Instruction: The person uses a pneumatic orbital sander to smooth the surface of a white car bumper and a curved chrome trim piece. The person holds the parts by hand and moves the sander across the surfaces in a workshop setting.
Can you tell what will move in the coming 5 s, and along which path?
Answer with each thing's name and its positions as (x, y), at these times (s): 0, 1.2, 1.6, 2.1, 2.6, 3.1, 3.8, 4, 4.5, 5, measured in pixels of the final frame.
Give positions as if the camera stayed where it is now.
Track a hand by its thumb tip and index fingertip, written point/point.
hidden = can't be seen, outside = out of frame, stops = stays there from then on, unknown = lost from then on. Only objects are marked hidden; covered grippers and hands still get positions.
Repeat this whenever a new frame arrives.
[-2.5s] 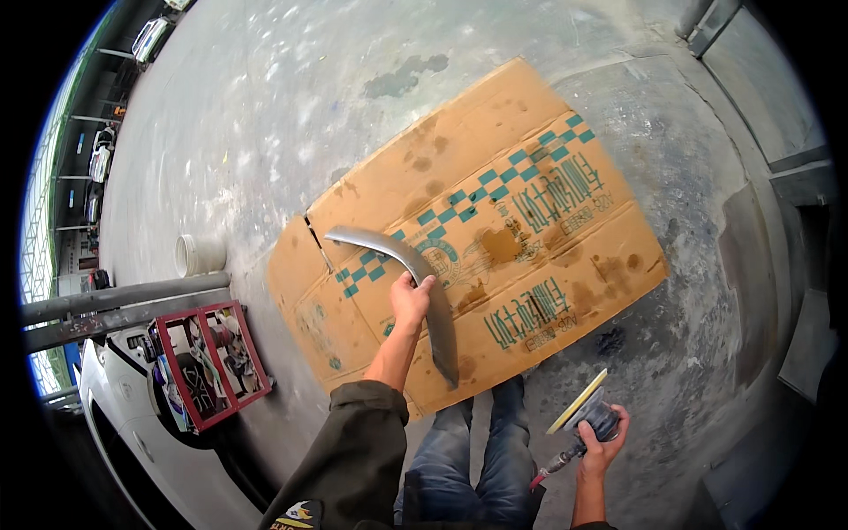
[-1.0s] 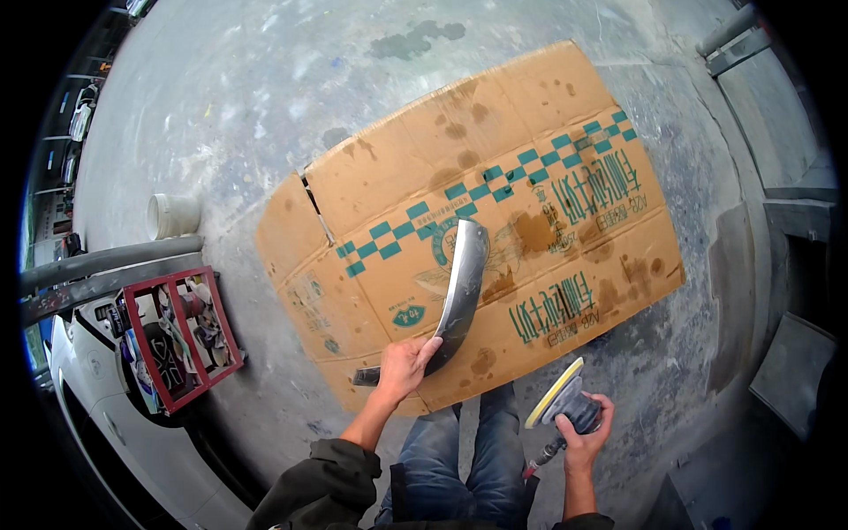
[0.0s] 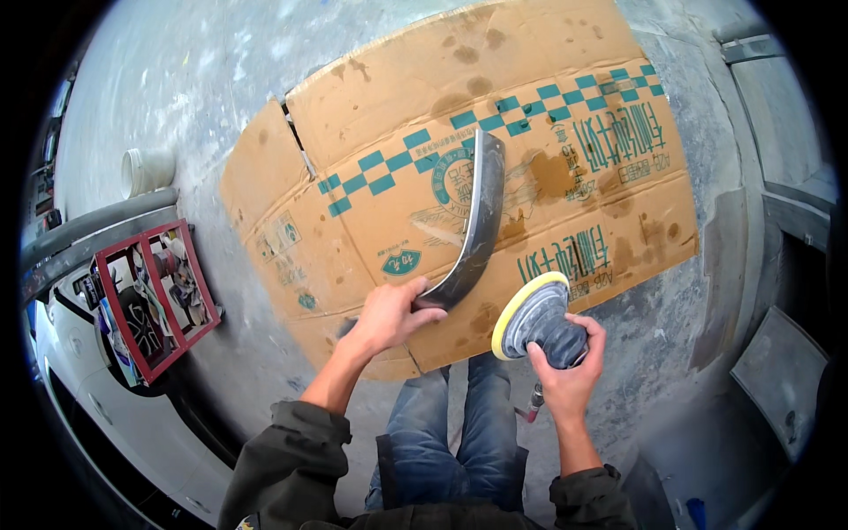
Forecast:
curved silver trim piece: (470, 265) (504, 333) (509, 318) (500, 318) (488, 306) (477, 310) (511, 336) (508, 332) (508, 326) (512, 345)
pneumatic orbital sander with yellow pad: (547, 327) (600, 362) (607, 362) (613, 369) (611, 375) (606, 375) (579, 378) (573, 373) (569, 382) (584, 366)
left hand: (440, 314)/(421, 301) (502, 395)/(503, 360) (504, 404)/(505, 372) (496, 410)/(503, 373) (492, 344)/(490, 314) (465, 290)/(454, 270) (512, 413)/(514, 371) (512, 419)/(518, 383) (511, 436)/(518, 399) (507, 446)/(520, 409)
right hand: (534, 347)/(574, 320) (587, 383)/(630, 352) (592, 385)/(633, 353) (600, 389)/(639, 360) (598, 392)/(635, 364) (597, 395)/(631, 366) (571, 398)/(606, 363) (567, 394)/(599, 359) (569, 400)/(598, 364) (580, 388)/(608, 350)

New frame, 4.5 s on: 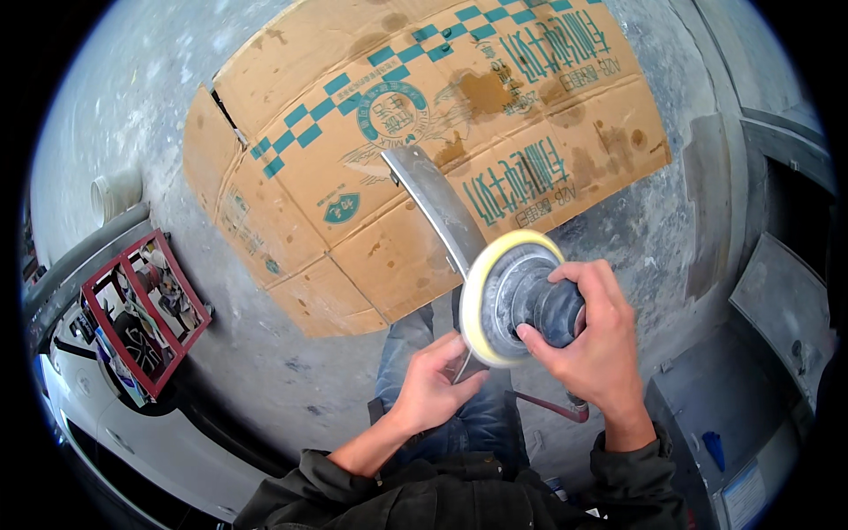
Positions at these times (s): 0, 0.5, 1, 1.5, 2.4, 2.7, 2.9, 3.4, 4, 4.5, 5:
curved silver trim piece: (461, 254) (469, 274) (455, 252) (462, 283) (470, 274) (479, 276) (478, 260) (477, 234) (478, 235) (484, 271) (486, 225)
pneumatic orbital sander with yellow pad: (530, 303) (545, 283) (530, 295) (542, 279) (549, 303) (560, 299) (553, 295) (530, 309) (528, 312) (559, 305) (551, 291)
left hand: (485, 376)/(485, 333) (482, 387)/(488, 344) (480, 386)/(484, 345) (478, 386)/(481, 341) (479, 394)/(486, 359) (476, 396)/(490, 358) (479, 395)/(491, 360) (486, 389)/(495, 350) (488, 395)/(498, 348) (482, 397)/(494, 354) (486, 405)/(501, 368)
right hand: (535, 325)/(560, 278) (545, 310)/(569, 261) (530, 326)/(551, 277) (541, 316)/(559, 267) (551, 334)/(570, 284) (559, 333)/(579, 284) (550, 332)/(568, 280) (534, 343)/(546, 295) (535, 343)/(550, 292) (558, 340)/(578, 290) (557, 325)/(574, 274)

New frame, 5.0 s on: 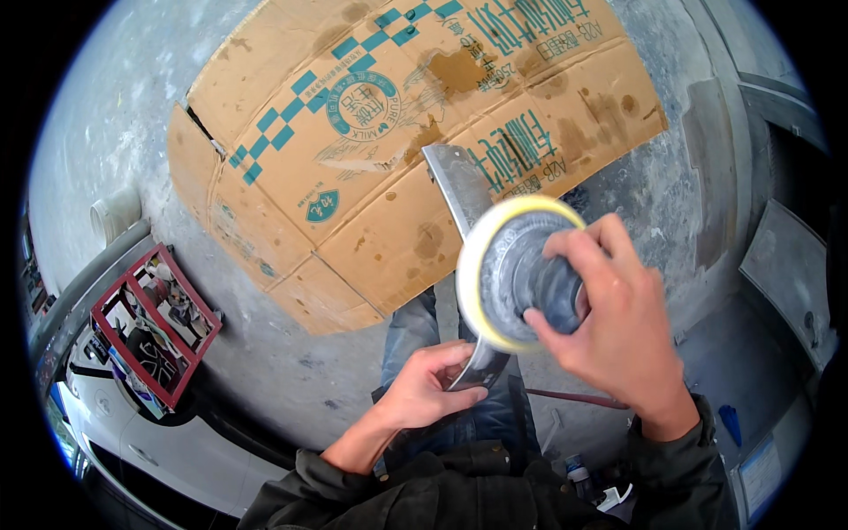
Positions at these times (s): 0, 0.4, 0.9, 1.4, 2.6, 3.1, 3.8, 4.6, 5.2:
curved silver trim piece: (469, 209) (457, 200) (451, 187) (446, 195) (438, 205) (463, 276) (480, 352) (436, 201) (452, 197)
pneumatic orbital sander with yellow pad: (535, 278) (533, 263) (513, 269) (499, 282) (494, 285) (539, 246) (510, 257) (492, 277) (477, 290)
left hand: (481, 398)/(495, 358) (482, 399)/(492, 365) (483, 399)/(494, 361) (476, 389)/(485, 344) (478, 377)/(485, 336) (465, 391)/(477, 353) (470, 400)/(483, 366) (463, 398)/(474, 357) (457, 404)/(471, 367)
right hand: (545, 314)/(558, 259) (540, 306)/(552, 250) (522, 300)/(529, 249) (513, 324)/(515, 269) (507, 322)/(504, 273) (548, 280)/(560, 226) (520, 289)/(525, 230) (505, 313)/(506, 261) (493, 319)/(489, 267)

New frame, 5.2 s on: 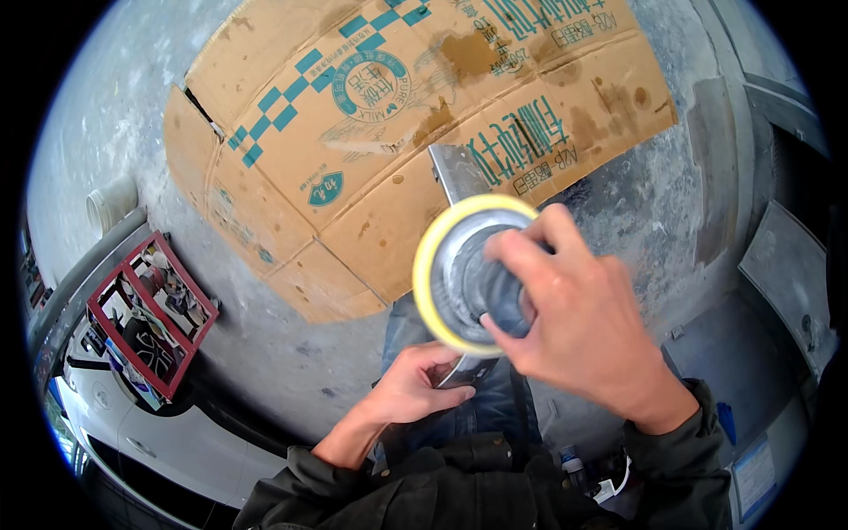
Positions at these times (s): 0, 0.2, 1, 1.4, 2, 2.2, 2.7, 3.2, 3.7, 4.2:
curved silver trim piece: (461, 183) (466, 275) (320, 242) (303, 233) (299, 248) (300, 241) (300, 241) (264, 260) (295, 279) (338, 282)
pneumatic orbital sander with yellow pad: (493, 280) (525, 213) (540, 308) (512, 351) (465, 371) (451, 373) (452, 368) (508, 358) (574, 267) (565, 241)
left hand: (464, 397)/(478, 359) (459, 393)/(471, 357) (349, 278)/(331, 231) (287, 244)/(327, 206) (274, 248)/(301, 196) (276, 246)/(302, 195) (276, 244)/(305, 197) (223, 249)/(244, 202) (243, 261)/(263, 209) (300, 280)/(315, 219)
right hand: (508, 310)/(506, 257) (536, 242)/(546, 187) (535, 340)/(576, 289) (512, 383)/(545, 333) (463, 408)/(483, 364) (456, 408)/(468, 364) (453, 400)/(467, 357) (504, 388)/(526, 344) (554, 297)/(620, 255) (545, 264)/(616, 240)

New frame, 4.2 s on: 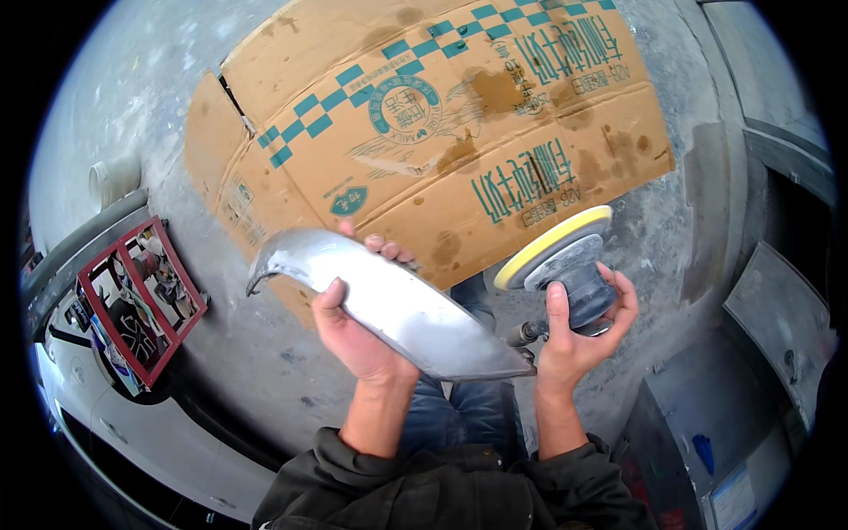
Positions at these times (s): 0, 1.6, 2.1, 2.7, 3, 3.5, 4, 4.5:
curved silver trim piece: (368, 286) (301, 253) (311, 252) (307, 248) (286, 268) (304, 271) (310, 277) (302, 283)
pneumatic orbital sander with yellow pad: (568, 269) (470, 386) (456, 384) (449, 382) (500, 365) (465, 369) (464, 359) (486, 346)
left hand: (337, 281)/(349, 226) (315, 263)/(346, 233) (307, 278)/(348, 234) (300, 276)/(342, 221) (259, 262)/(292, 226) (284, 262)/(313, 238) (284, 260)/(311, 245) (268, 260)/(295, 249)
right hand: (550, 287)/(612, 271) (470, 413)/(485, 373) (458, 413)/(471, 373) (456, 413)/(465, 369) (497, 391)/(513, 351) (464, 398)/(480, 357) (464, 389)/(477, 350) (482, 376)/(504, 339)

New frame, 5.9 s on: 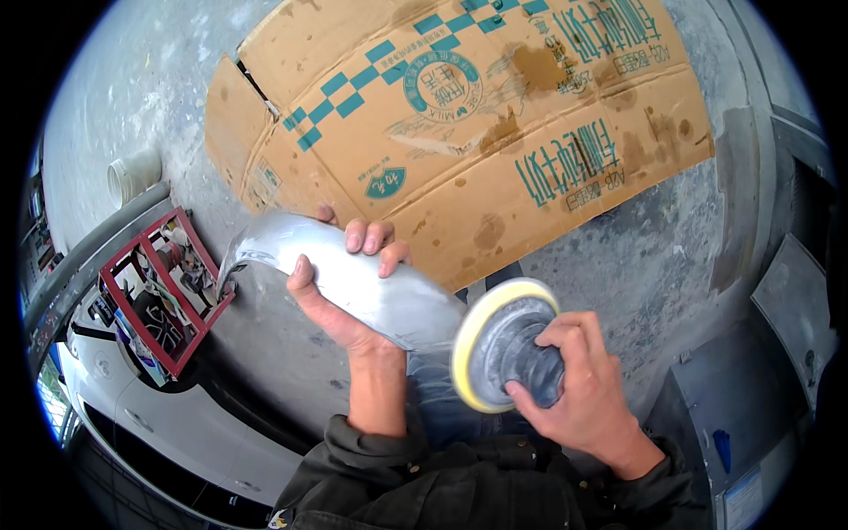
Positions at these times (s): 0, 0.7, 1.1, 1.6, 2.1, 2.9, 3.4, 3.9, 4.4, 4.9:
curved silver trim piece: (339, 268) (332, 252) (333, 243) (330, 243) (317, 247) (318, 239) (319, 234) (328, 241) (338, 245) (328, 262)
pneumatic orbital sander with yellow pad: (522, 355) (511, 369) (503, 365) (503, 355) (528, 355) (503, 362) (500, 362) (525, 361) (493, 366) (515, 363)
left hand: (296, 264)/(323, 211) (292, 274)/(328, 198) (297, 269)/(335, 197) (299, 274)/(340, 202) (289, 272)/(318, 204) (331, 275)/(359, 207) (355, 263)/(370, 211) (309, 270)/(341, 203) (339, 283)/(365, 209) (291, 284)/(321, 212)
right hand: (517, 386)/(543, 342) (508, 397)/(530, 349) (504, 394)/(525, 345) (499, 384)/(520, 333) (525, 386)/(549, 339) (503, 393)/(521, 348) (501, 397)/(518, 354) (524, 392)/(550, 344) (495, 403)/(519, 352) (514, 391)/(540, 343)

